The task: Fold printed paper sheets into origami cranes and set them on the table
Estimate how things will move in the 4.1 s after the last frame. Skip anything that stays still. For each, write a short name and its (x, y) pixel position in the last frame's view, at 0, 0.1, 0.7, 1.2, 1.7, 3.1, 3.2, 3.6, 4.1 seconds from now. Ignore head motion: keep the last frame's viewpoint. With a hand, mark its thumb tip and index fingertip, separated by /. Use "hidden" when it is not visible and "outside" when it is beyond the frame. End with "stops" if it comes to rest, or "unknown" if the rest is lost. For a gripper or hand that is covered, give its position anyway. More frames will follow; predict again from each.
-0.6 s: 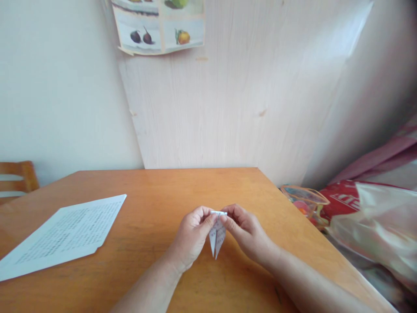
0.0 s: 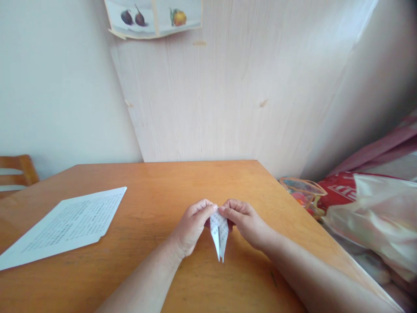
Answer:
partly folded white paper crane: (219, 231) (220, 233) (211, 225) (219, 199) stops
left hand: (218, 207)/(215, 217) (220, 207)/(216, 216) (213, 207)/(210, 215) (215, 200)/(221, 208) (219, 205)/(219, 211) (215, 206)/(216, 208) stops
right hand: (220, 208)/(226, 221) (219, 209)/(226, 221) (219, 219)/(208, 213) (219, 206)/(222, 213) (219, 208)/(221, 215) (219, 211)/(216, 215) (217, 213)/(215, 215) (217, 215)/(214, 215) (220, 210)/(217, 218)

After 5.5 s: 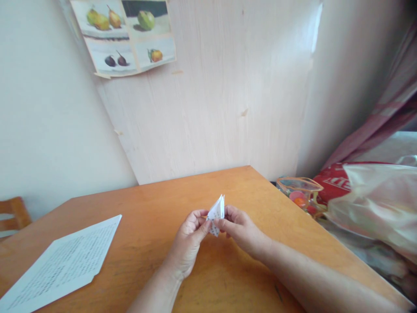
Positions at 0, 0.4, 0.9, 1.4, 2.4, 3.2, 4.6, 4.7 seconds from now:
partly folded white paper crane: (216, 215) (214, 219) (213, 223) (214, 223) (214, 222) (217, 232) (220, 235) (220, 234)
left hand: (211, 220)/(211, 214) (211, 220)/(214, 219) (212, 220)/(210, 226) (217, 224)/(216, 224) (222, 227)/(217, 227) (223, 235)/(219, 235) (224, 235)/(225, 235) (223, 231)/(224, 235)
right hand: (214, 222)/(213, 219) (212, 223)/(214, 224) (214, 221)/(217, 225) (215, 222)/(215, 222) (216, 219)/(218, 217) (220, 214)/(225, 220) (216, 218)/(222, 227) (218, 213)/(224, 226)

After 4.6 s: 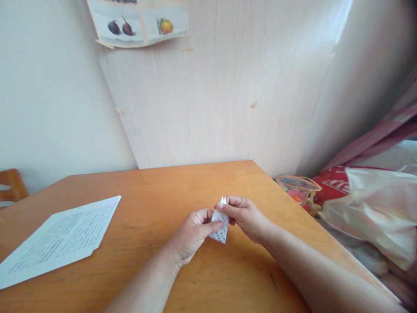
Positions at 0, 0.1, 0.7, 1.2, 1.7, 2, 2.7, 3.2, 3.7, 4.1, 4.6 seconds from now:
partly folded white paper crane: (220, 223) (221, 222) (212, 207) (212, 215) (208, 211) (212, 205) (210, 200) stops
left hand: (225, 223)/(225, 223) (224, 219)/(224, 223) (212, 208)/(214, 213) (212, 208)/(210, 217) (206, 202)/(207, 211) (208, 203)/(214, 221) (213, 207)/(214, 220) (218, 210)/(217, 210) stops
right hand: (218, 206)/(223, 215) (221, 201)/(225, 214) (216, 206)/(221, 215) (214, 212)/(221, 223) (211, 218)/(216, 227) (215, 210)/(220, 222) (216, 212)/(219, 224) (216, 213)/(225, 223) (218, 217)/(220, 222) (215, 207)/(220, 214) (216, 206)/(221, 214)

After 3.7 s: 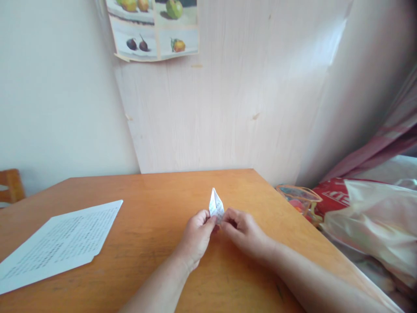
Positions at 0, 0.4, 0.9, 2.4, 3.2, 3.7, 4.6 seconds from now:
partly folded white paper crane: (216, 207) (216, 207) (217, 205) (215, 205) (216, 208) (216, 213) (218, 217)
left hand: (221, 216)/(221, 220) (221, 216)/(220, 220) (223, 219)/(221, 218) (220, 216)/(220, 217) (222, 219)/(220, 219) (220, 220)/(217, 216) (219, 225)/(218, 226)
right hand: (223, 224)/(226, 230) (221, 214)/(225, 221) (222, 212)/(226, 221) (221, 218)/(227, 226) (220, 219)/(226, 226) (221, 220)/(225, 215) (223, 225)/(223, 224)

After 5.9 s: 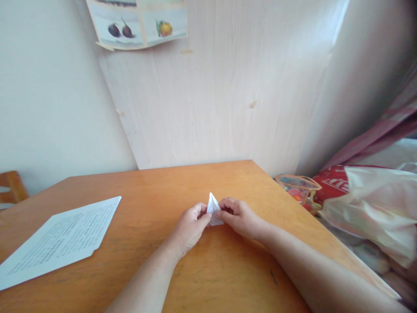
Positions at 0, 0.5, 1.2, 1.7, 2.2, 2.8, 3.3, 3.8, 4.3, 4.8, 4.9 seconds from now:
left hand: (214, 214)/(215, 214) (212, 212)/(211, 220) (212, 212)/(211, 220) (214, 211)/(211, 220) (201, 199)/(207, 204) (203, 207)/(203, 196) (203, 210)/(205, 197) (212, 213)/(208, 197) (219, 216)/(198, 186) (212, 210)/(209, 197) (212, 209)/(209, 197)
right hand: (218, 213)/(218, 217) (220, 213)/(219, 216) (220, 212)/(219, 216) (219, 212)/(220, 216) (222, 210)/(218, 211) (214, 220)/(216, 213) (217, 212)/(218, 206) (217, 215)/(219, 207) (213, 212)/(214, 205) (218, 206)/(216, 199) (219, 206)/(216, 199)

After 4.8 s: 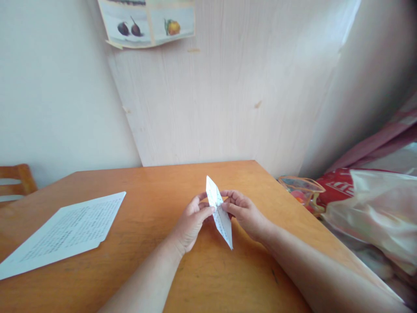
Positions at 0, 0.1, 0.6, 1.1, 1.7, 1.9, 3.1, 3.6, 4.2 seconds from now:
partly folded white paper crane: (219, 212) (219, 211) (218, 210) (217, 210) (218, 212) (218, 212) (217, 209) (217, 215) (217, 220)
left hand: (215, 207)/(213, 195) (215, 207)/(212, 195) (213, 206)/(210, 206) (214, 206)/(209, 204) (214, 208)/(212, 198) (215, 209)/(216, 204) (215, 208)/(216, 202) (216, 208)/(212, 205) (217, 208)/(214, 210)
right hand: (222, 204)/(220, 197) (222, 203)/(220, 197) (222, 204)/(222, 197) (222, 204)/(225, 200) (221, 210)/(223, 208) (222, 210)/(223, 208) (221, 208)/(221, 204) (221, 207)/(222, 207) (227, 199)/(222, 209)

